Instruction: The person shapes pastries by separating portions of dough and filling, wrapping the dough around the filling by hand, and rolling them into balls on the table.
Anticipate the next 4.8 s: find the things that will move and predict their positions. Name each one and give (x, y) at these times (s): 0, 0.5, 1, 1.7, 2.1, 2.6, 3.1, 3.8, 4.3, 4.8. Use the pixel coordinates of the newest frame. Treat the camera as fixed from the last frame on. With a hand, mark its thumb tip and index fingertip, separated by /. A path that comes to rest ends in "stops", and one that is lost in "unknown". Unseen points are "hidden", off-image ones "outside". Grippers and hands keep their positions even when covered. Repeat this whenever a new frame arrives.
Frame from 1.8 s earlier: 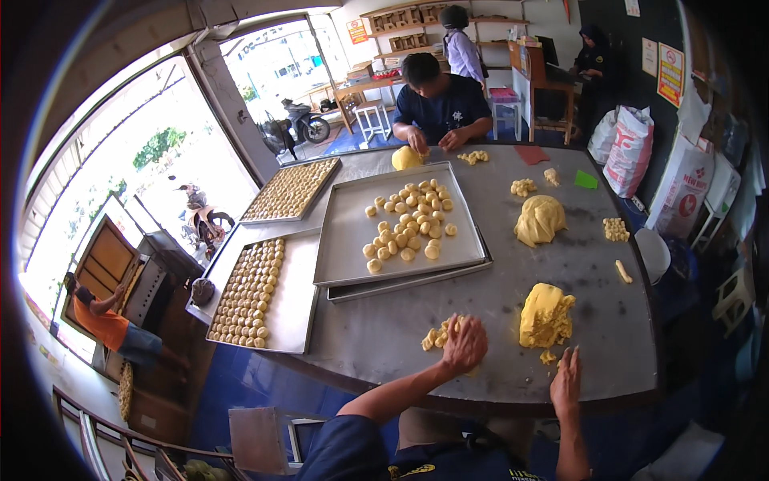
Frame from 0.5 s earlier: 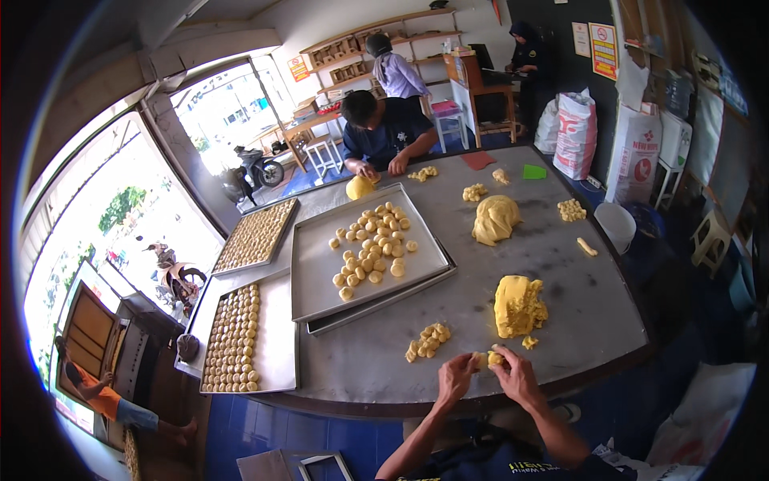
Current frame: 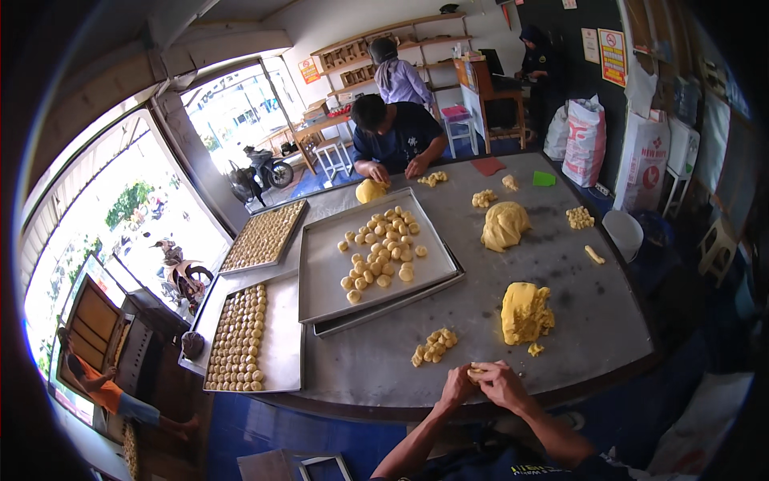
small pale dough piece: (475, 373) (470, 381) hidden hidden (461, 378) (417, 330) hidden hidden hidden hidden
small pale dough piece: hidden hidden hidden hidden hidden hidden (420, 353) (417, 359) (431, 367) (444, 374)
left hand: (482, 374)/(476, 366) (480, 379)/(475, 371) (458, 359)/(468, 374) (462, 369)/(460, 363) (463, 338)/(457, 339) (425, 357)/(411, 333) (421, 350)/(419, 346) (415, 372)/(422, 362) (469, 355)/(461, 346) (461, 358)/(461, 350)
right hand: (478, 379)/(471, 370) (473, 374)/(473, 355) (535, 356)/(534, 351) (529, 342)/(533, 331) (530, 352)/(531, 348) (543, 340)/(551, 329) (542, 361)/(548, 338) (548, 357)/(552, 337) (549, 351)/(546, 340) (553, 359)/(555, 342)

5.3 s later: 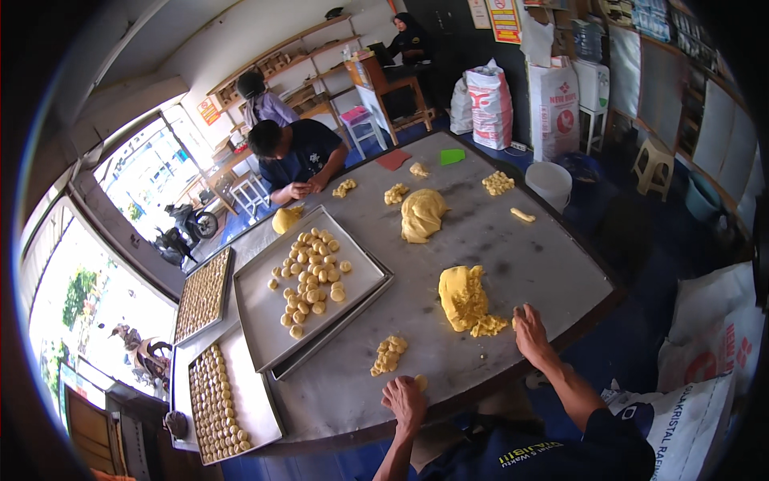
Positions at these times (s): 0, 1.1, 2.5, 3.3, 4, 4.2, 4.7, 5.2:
small pale dough piece: (421, 382) (438, 365) hidden hidden hidden hidden hidden hidden
small pale dough piece: hidden hidden hidden hidden (364, 370) (380, 354) hidden hidden
left hand: (415, 384)/(412, 378) (444, 368)/(435, 361) (414, 371)/(412, 368) (422, 391)/(422, 385) (359, 366)/(359, 365) (375, 352)/(372, 353) (405, 382)/(402, 368) (434, 341)/(424, 334)
right hand: (521, 324)/(517, 305) (441, 375)/(434, 369) (481, 337)/(479, 321) (488, 330)/(487, 315) (481, 335)/(474, 319) (483, 328)/(479, 319) (495, 331)/(491, 319) (508, 326)/(502, 309)

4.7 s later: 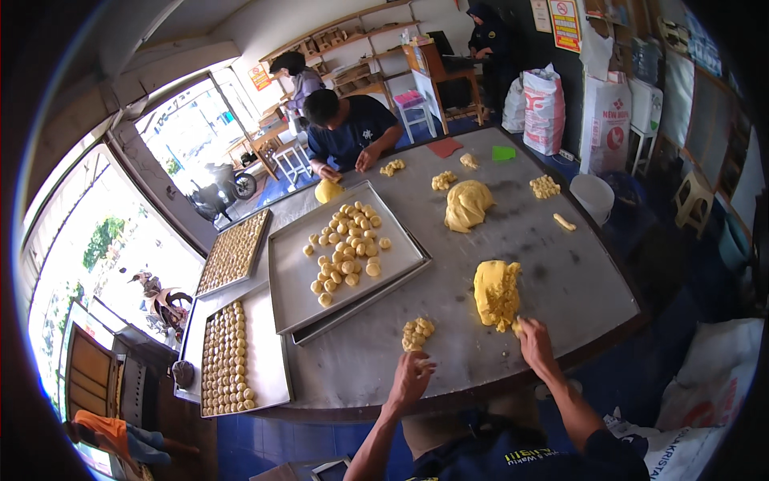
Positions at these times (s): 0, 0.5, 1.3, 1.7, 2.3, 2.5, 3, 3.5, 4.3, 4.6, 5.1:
small pale dough piece: hidden hidden (450, 361) (445, 355) (462, 350) (448, 360) (461, 360) (453, 362) (439, 366) (438, 367) (361, 289)
left hand: (425, 366)/(425, 352) (460, 330)/(452, 321) (447, 363)/(440, 357) (442, 352)/(440, 349) (451, 342)/(455, 342) (456, 360)/(447, 355) (466, 362)/(460, 357) (449, 346)/(456, 359) (433, 353)/(430, 350) (430, 327)/(427, 325) (386, 328)/(377, 316)
right hand: (522, 331)/(519, 318) (534, 329)/(531, 310) (530, 342)/(530, 321) (479, 353)/(476, 347) (471, 350)/(464, 342) (455, 361)/(450, 351) (458, 358)/(450, 337) (496, 298)/(498, 275) (511, 328)/(512, 318) (499, 327)/(508, 309) (507, 328)/(511, 311)

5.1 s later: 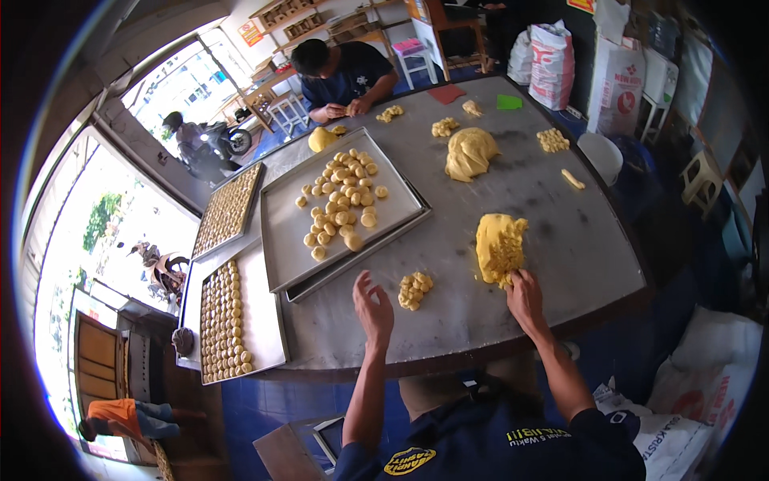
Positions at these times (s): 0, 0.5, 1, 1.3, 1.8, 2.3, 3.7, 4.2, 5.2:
small pale dough piece: hidden (400, 303) (400, 293) (386, 286) hidden hidden (452, 311) (459, 313) (427, 317)
left hand: (381, 284)/(371, 270) (397, 296)/(392, 298) (399, 292)/(394, 294) (387, 275)/(386, 280) (403, 305)/(404, 308) (453, 296)/(439, 285) (446, 306)/(443, 304) (461, 310)/(456, 311) (451, 318)/(452, 312)
right hand: (508, 286)/(513, 268) (514, 288)/(517, 270) (513, 283)/(510, 271) (519, 279)/(516, 268) (520, 285)/(512, 272) (523, 283)/(517, 273) (530, 302)/(521, 289) (463, 315)/(455, 305) (485, 291)/(487, 276)

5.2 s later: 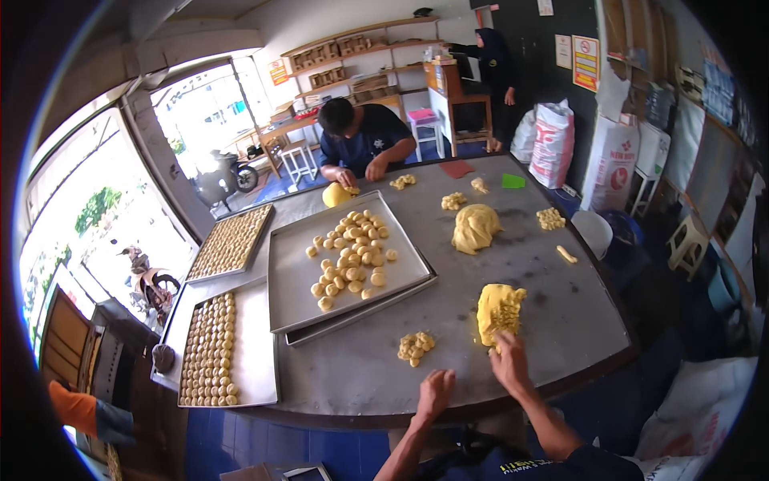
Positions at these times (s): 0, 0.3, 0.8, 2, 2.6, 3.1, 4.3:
left hand: (453, 377)/(454, 371) (427, 374)/(428, 369) (432, 379)/(429, 376) (404, 351)/(395, 345) (381, 346)/(380, 345) (396, 347)/(397, 343) (463, 358)/(456, 342)
right hand: (488, 354)/(491, 340) (504, 359)/(508, 346) (508, 353)/(508, 345) (508, 362)/(504, 344) (506, 368)/(505, 350) (505, 369)/(501, 353) (510, 357)/(506, 351)

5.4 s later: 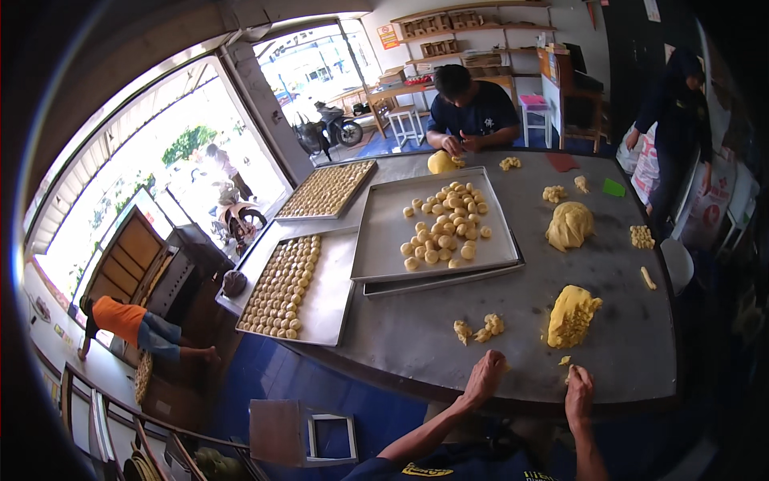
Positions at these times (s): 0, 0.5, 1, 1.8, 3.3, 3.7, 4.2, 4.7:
small pale dough piece: hidden (532, 359) (515, 361) hidden (494, 371) (449, 260) hidden hidden
left hand: (504, 359)/(502, 353) (527, 352)/(525, 353) (521, 367)/(516, 358) (520, 365)/(516, 362) (493, 367)/(500, 357) (444, 329)/(452, 317) (467, 315)/(465, 316) (454, 348)/(462, 329)
right hand: (568, 380)/(567, 365) (536, 362)/(535, 350) (515, 369)/(513, 362) (535, 365)/(540, 349) (564, 353)/(569, 349) (552, 346)/(566, 334) (561, 361)/(562, 354) (567, 356)/(581, 335)

